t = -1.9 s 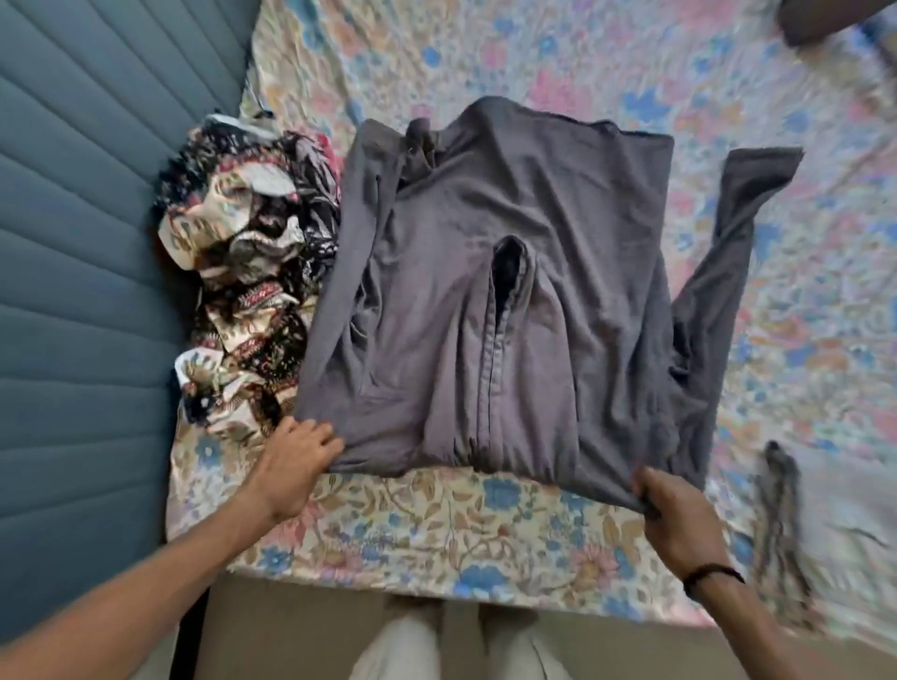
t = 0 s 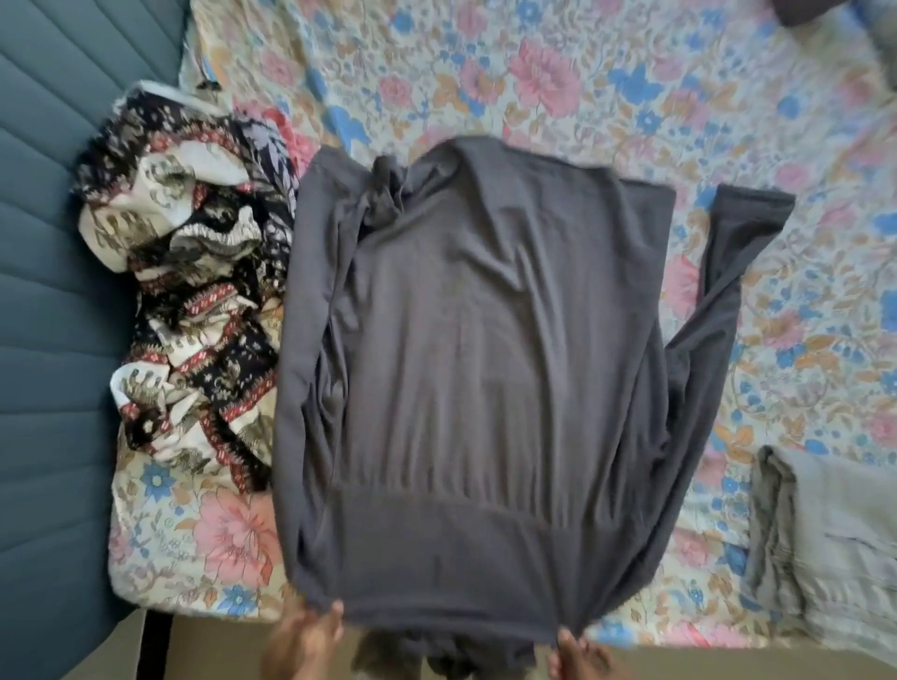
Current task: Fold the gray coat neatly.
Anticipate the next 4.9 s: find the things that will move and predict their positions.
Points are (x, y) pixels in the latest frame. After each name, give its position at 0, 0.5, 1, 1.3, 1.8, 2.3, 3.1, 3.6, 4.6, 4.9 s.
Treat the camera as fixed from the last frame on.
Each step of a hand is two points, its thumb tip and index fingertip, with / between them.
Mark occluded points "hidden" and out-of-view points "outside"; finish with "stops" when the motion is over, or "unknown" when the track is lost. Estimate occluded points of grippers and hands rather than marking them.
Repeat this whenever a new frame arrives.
gray long-sleeved coat: hidden (492, 351) (472, 344) (489, 357) (508, 396) (525, 359) (508, 374) (514, 378) (494, 394) (525, 396)

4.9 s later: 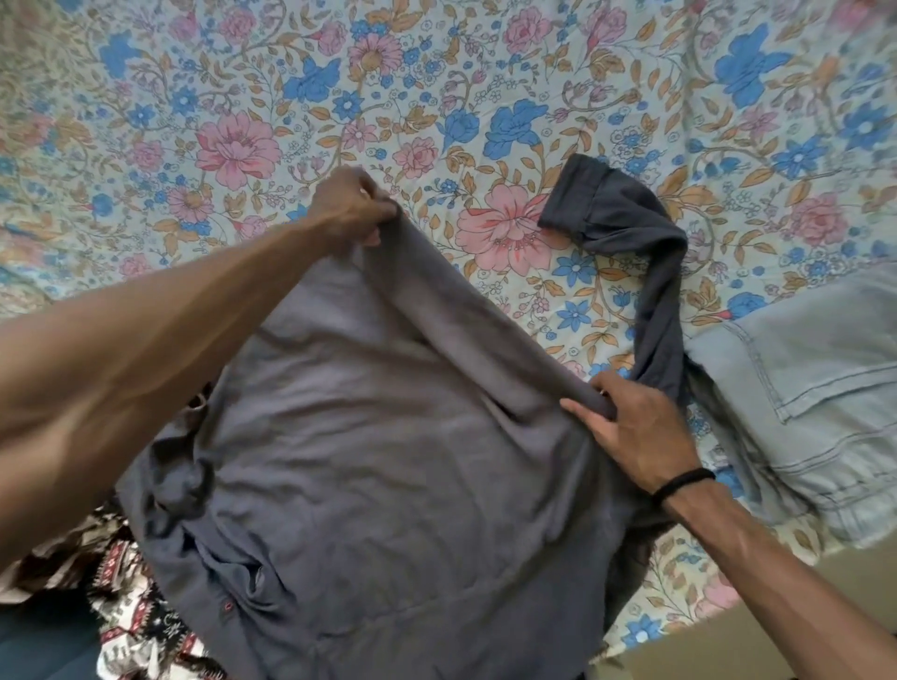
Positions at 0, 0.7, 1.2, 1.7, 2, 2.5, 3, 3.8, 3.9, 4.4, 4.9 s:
gray long-sleeved coat: (406, 470) (450, 431) (409, 430) (307, 498) (327, 489) (330, 479) (323, 458) (367, 440) (364, 437) (364, 429) (336, 425)
left hand: (390, 208)/(380, 207) (520, 93)/(500, 89) (185, 488)/(123, 464) (120, 530)/(63, 498) (203, 387)/(198, 378) (126, 376)/(139, 368) (159, 318)/(161, 347) (236, 298)/(212, 283) (243, 301)/(225, 291) (234, 255)/(223, 250) (305, 449)/(302, 428)
right hand: (565, 407)/(594, 402) (610, 370)/(626, 388) (313, 556)/(316, 539) (223, 560)/(267, 530) (235, 577)/(250, 552) (215, 631)/(220, 605) (182, 643)/(222, 601) (255, 258)/(289, 242) (251, 268)/(285, 246) (250, 241)/(244, 241) (358, 424)/(372, 413)

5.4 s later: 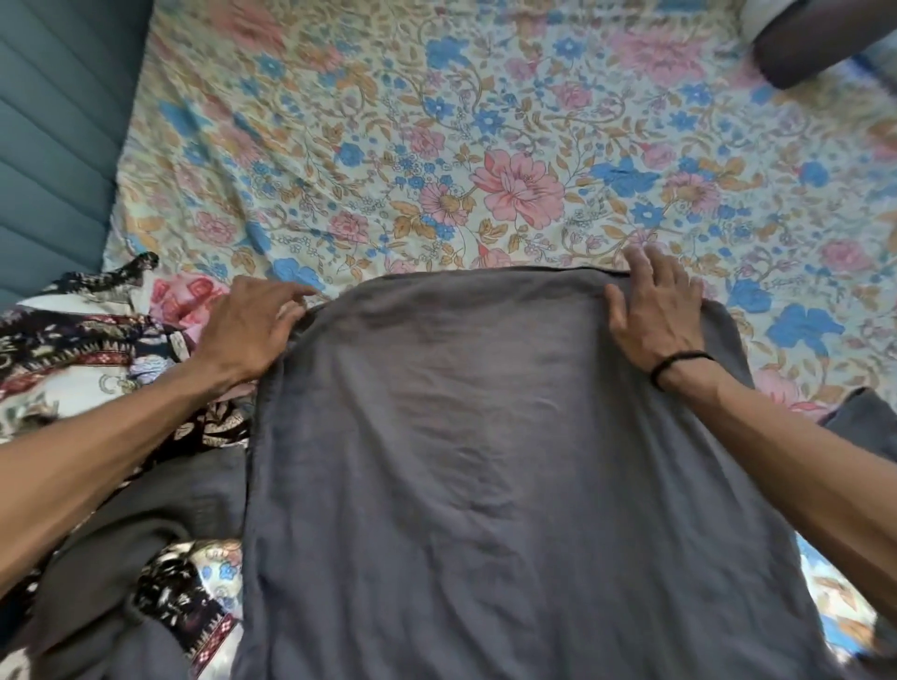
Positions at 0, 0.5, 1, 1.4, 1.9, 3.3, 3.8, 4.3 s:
gray long-sleeved coat: (505, 519) (511, 516) (524, 544) (477, 586) (500, 655) outside (572, 629) (565, 643)
left hand: (307, 307)/(309, 296) (298, 359)/(289, 334) (271, 328)/(265, 278) outside outside outside outside outside
right hand: (613, 291)/(634, 256) (546, 354)/(556, 309) (537, 349)/(553, 302) (589, 626)/(586, 557) outside outside outside outside

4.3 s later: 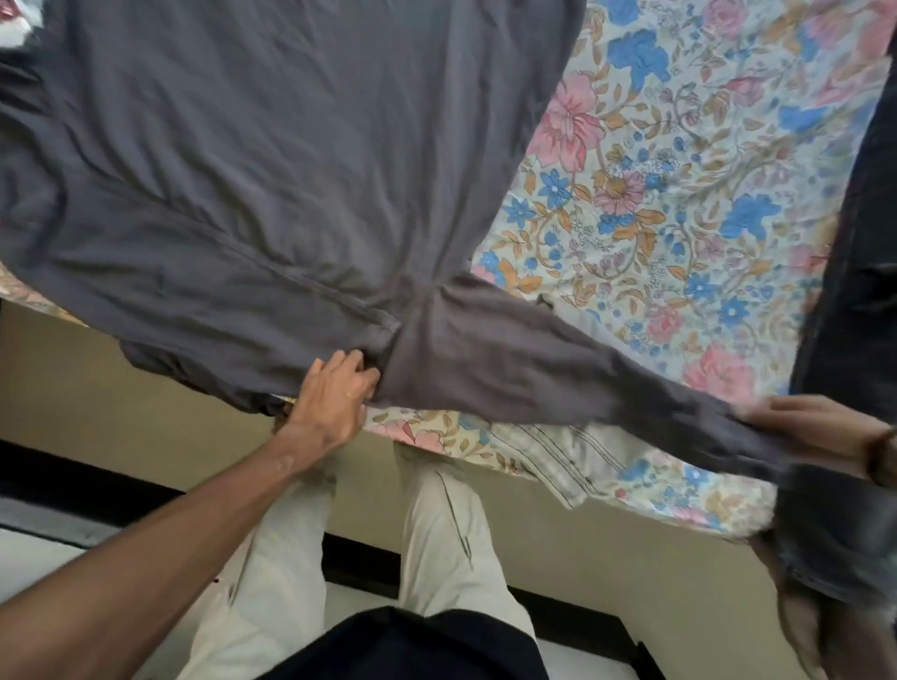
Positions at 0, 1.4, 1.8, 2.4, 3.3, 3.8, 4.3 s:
gray long-sleeved coat: (301, 154) (245, 116) (234, 130) (201, 114) (208, 79) (217, 126) (200, 143)
left hand: (352, 411)/(362, 399) (196, 338)/(194, 316) (189, 322)/(190, 300) (189, 337)/(179, 321) (300, 48)/(276, 55) (191, 162)/(206, 204) (215, 278)/(213, 297)

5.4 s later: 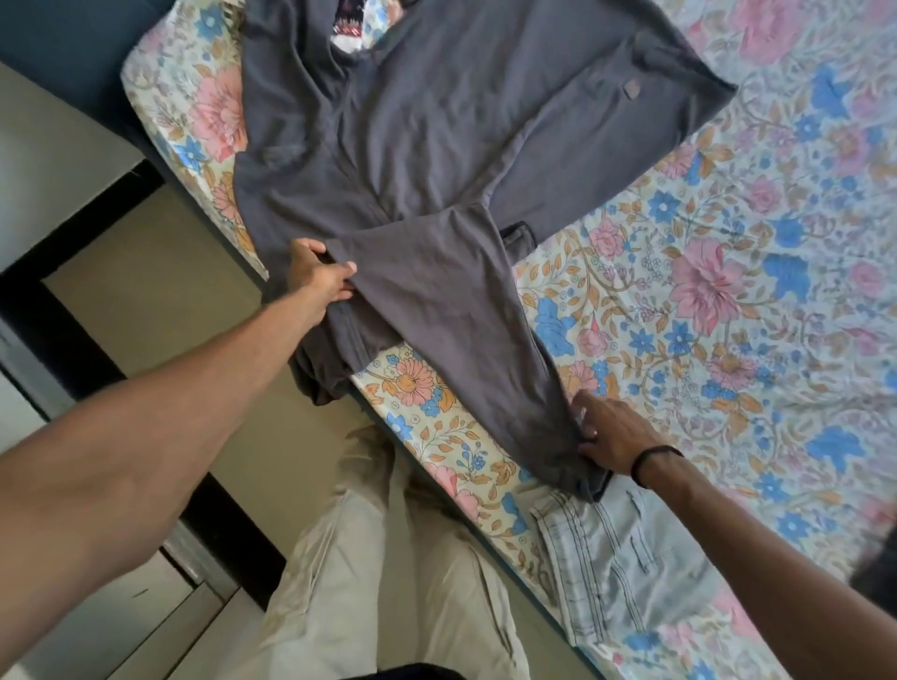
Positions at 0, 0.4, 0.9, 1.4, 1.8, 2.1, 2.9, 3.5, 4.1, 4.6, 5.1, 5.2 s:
gray long-sleeved coat: (428, 161) (440, 159) (440, 143) (442, 132) (435, 127) (437, 129) (450, 144) (445, 161) (434, 173) (478, 236) (481, 220) (475, 220)
left hand: (351, 267)/(322, 251) (349, 269)/(351, 262) (354, 277)/(358, 270) (353, 261)/(343, 263) (333, 245)/(325, 245) (507, 229)/(505, 264) (505, 219)/(488, 177) (261, 160)/(216, 147) (248, 141)/(228, 164) unknown
right hand: (581, 446)/(582, 413) (574, 497)/(546, 477) (642, 339)/(626, 344) (650, 51)/(653, 66) (640, 81)/(628, 68) (578, 130)/(598, 117) (547, 166)/(586, 136) (553, 22)/outside outside (651, 114)/(666, 115) (658, 107)/(668, 106) (579, 64)/(598, 61)

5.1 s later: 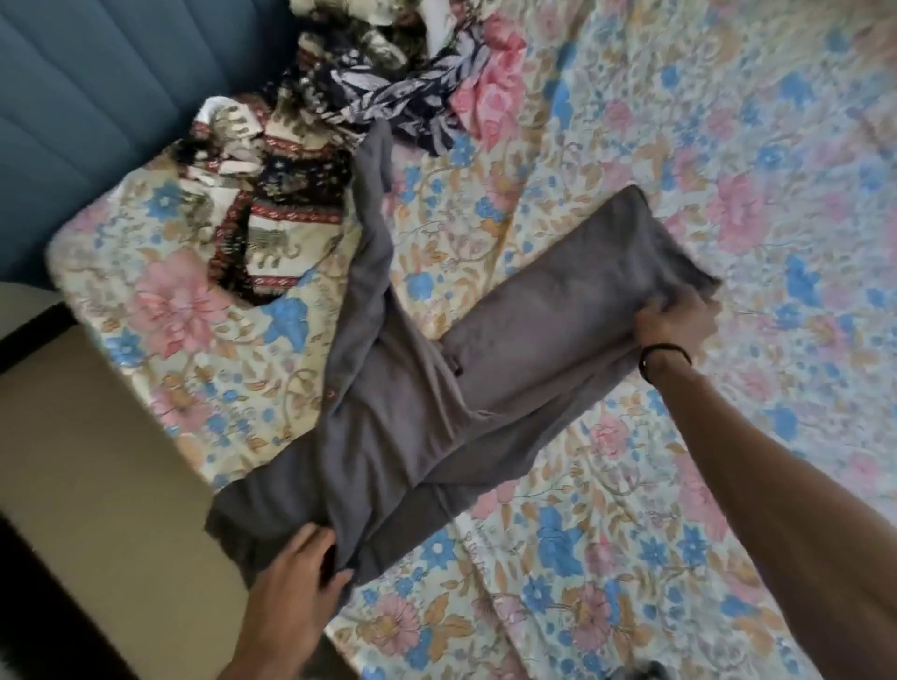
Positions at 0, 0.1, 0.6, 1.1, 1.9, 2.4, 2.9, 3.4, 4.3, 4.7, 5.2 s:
gray long-sleeved coat: (462, 393) (455, 390) (455, 392) (467, 404) (463, 441) (450, 435) (454, 392) (462, 399) (503, 390) (494, 385) (481, 385)
left hand: (358, 605)/(339, 552) (365, 560)/(332, 515) (347, 539)/(327, 482) (322, 572)/(332, 503) (334, 612)/(341, 575) (361, 619)/(358, 541) (328, 581)/(331, 561) (364, 565)/(345, 557) (466, 336)/(450, 361) (461, 326)/(452, 330) (572, 332)/(564, 307)
right hand: (647, 308)/(653, 301) (569, 274)/(587, 267) (344, 183)/(339, 180) (794, 540)/(768, 509) (894, 613)/(869, 590) (419, 254)/(438, 270) (488, 111)/(525, 87) (665, 253)/(667, 261) (709, 292)/(709, 279) (669, 270)/(668, 255) (682, 239)/(718, 238)

